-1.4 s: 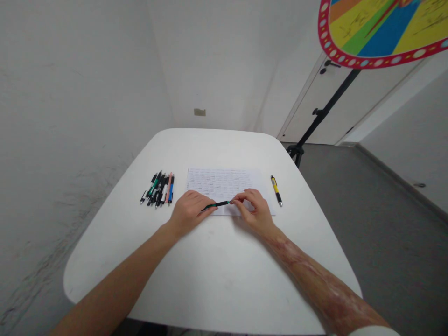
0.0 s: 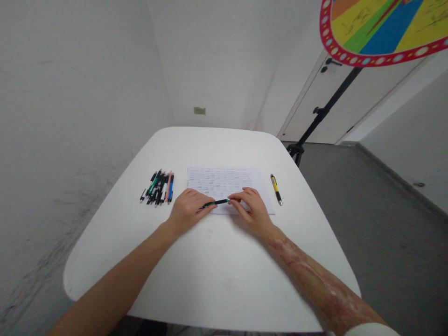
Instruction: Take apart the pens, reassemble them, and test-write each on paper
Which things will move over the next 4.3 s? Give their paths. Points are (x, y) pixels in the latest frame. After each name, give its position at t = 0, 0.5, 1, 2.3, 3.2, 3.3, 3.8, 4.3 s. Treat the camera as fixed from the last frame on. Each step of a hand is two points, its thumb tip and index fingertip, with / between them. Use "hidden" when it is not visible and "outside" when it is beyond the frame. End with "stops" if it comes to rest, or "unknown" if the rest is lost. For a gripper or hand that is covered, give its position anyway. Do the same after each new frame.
green pen with black grip: (213, 203) (210, 201) (212, 202) (218, 206) (220, 208) (220, 208) (221, 200) (247, 184)
left hand: (215, 205)/(214, 203) (213, 202)/(211, 199) (214, 205)/(213, 202) (219, 208)/(218, 207) (218, 209)/(217, 209) (219, 209)/(218, 209) (213, 205)/(212, 202) (204, 208)/(204, 190)
right hand: (231, 201)/(228, 201) (236, 200)/(235, 197) (233, 201)/(232, 200) (232, 203)/(234, 212) (231, 204)/(240, 216) (231, 203)/(240, 215) (228, 203)/(226, 200) (249, 190)/(246, 179)

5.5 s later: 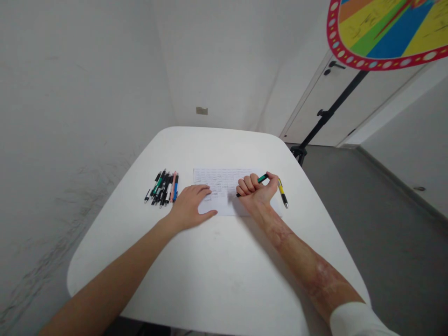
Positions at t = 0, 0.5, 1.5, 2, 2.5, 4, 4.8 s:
green pen with black grip: (255, 184) (251, 184) (233, 197) (230, 199) (232, 198) stops
right hand: (266, 168)/(261, 188) (254, 164)/(255, 185) (220, 196)/(225, 200) (219, 196)/(223, 201) (220, 197)/(224, 201) stops

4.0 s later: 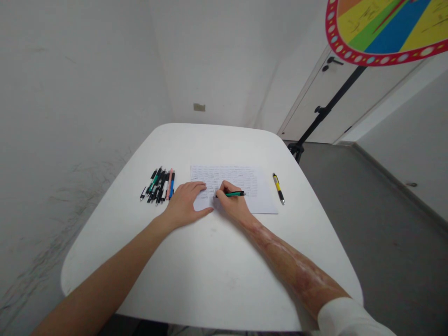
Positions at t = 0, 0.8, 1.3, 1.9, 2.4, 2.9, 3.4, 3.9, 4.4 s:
green pen with black grip: (231, 194) (231, 194) (242, 195) (262, 197) (288, 182) (287, 184) (281, 186) stops
left hand: (211, 209)/(209, 190) (211, 209)/(208, 190) (211, 209)/(208, 190) (210, 208)/(208, 189) (211, 209)/(209, 190) (211, 210)/(209, 191) (180, 182)/(172, 184) (174, 185)/(169, 186) (177, 187)/(171, 189)
right hand: (219, 193)/(224, 197) (220, 192)/(224, 197) (235, 205)/(234, 187) (263, 208)/(255, 187) (280, 185)/(275, 178) (283, 186)/(288, 197) (283, 186)/(288, 196) (283, 189)/(288, 194) (283, 188)/(285, 193)

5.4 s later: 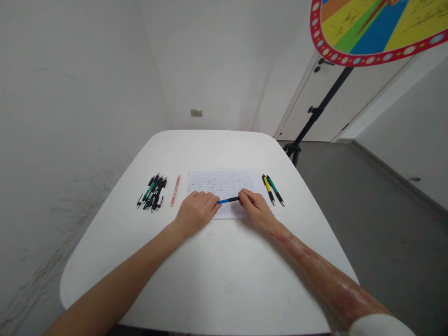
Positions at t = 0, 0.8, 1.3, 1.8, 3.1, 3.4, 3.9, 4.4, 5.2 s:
silver tip cone of the blue pen: hidden hidden (235, 197) hidden (235, 196) (237, 197) (236, 197) (238, 196) (243, 190)
left hand: (220, 205)/(216, 203) (216, 203)/(215, 205) (212, 200)/(212, 207) (211, 200)/(211, 207) stops
right hand: (238, 193)/(242, 206) (236, 198)/(238, 206) (234, 200)/(233, 198) (236, 198)/(235, 204) (234, 200)/(234, 198) (235, 199)/(236, 196) (235, 199)/(235, 196) (238, 198)/(236, 198) (242, 193)/(243, 190)

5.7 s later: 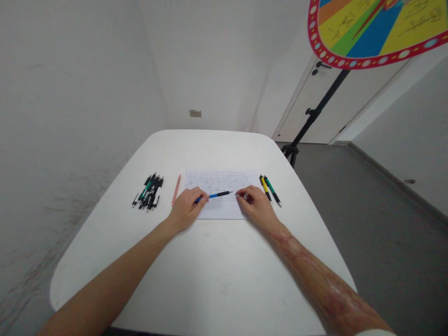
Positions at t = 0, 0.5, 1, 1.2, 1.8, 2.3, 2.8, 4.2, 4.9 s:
blue pen with black grip: (213, 196) (214, 198) (214, 200) (206, 195) (196, 192) stops
thin black ink refill: hidden hidden (235, 195) (234, 190) (235, 190) (228, 196) (223, 198) (205, 193) (205, 193)
small pen spring: hidden hidden hidden hidden hidden hidden (236, 194) (218, 199) (218, 199)
left hand: (206, 197)/(206, 203) (208, 199)/(208, 205) (208, 200)/(207, 204) (201, 196)/(202, 196) (193, 196)/(189, 196) (207, 201)/(204, 199) (210, 203)/(209, 205) (212, 219)/(203, 223) (208, 211)/(203, 212)
right hand: (239, 197)/(236, 197) (236, 197)/(235, 198) (241, 194)/(241, 197) (249, 188)/(248, 192) (248, 188)/(248, 191) (242, 191)/(242, 196) (237, 194)/(236, 196) (234, 207)/(232, 211) (225, 212)/(223, 214)

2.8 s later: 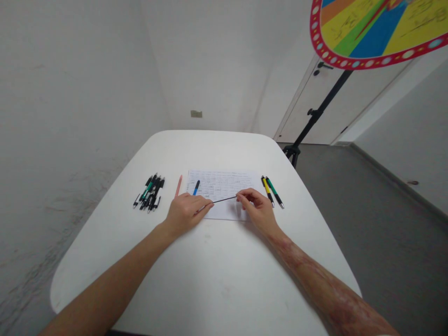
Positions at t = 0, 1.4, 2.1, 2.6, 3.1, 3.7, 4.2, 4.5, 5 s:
thin black ink refill: (224, 200) (206, 194) (206, 194) (206, 193) (204, 198) (209, 188) (214, 204) (213, 204) (216, 208)
small pen spring: (237, 196) (219, 201) (219, 201) (212, 200) (219, 199) (229, 197) (223, 201) (222, 200) (220, 205)
left hand: (211, 204)/(210, 207) (213, 221)/(204, 225) (209, 212)/(204, 213) (204, 197)/(200, 196) (211, 198)/(206, 189) (201, 193)/(201, 192) (207, 207)/(208, 206) (205, 206)/(208, 206) (208, 210)/(212, 208)
right hand: (238, 196)/(237, 197) (235, 208)/(233, 212) (226, 214)/(224, 216) (218, 205)/(219, 204) (217, 205)/(216, 203) (228, 200)/(228, 201) (228, 206)/(225, 204) (229, 205)/(225, 205) (224, 210)/(220, 209)

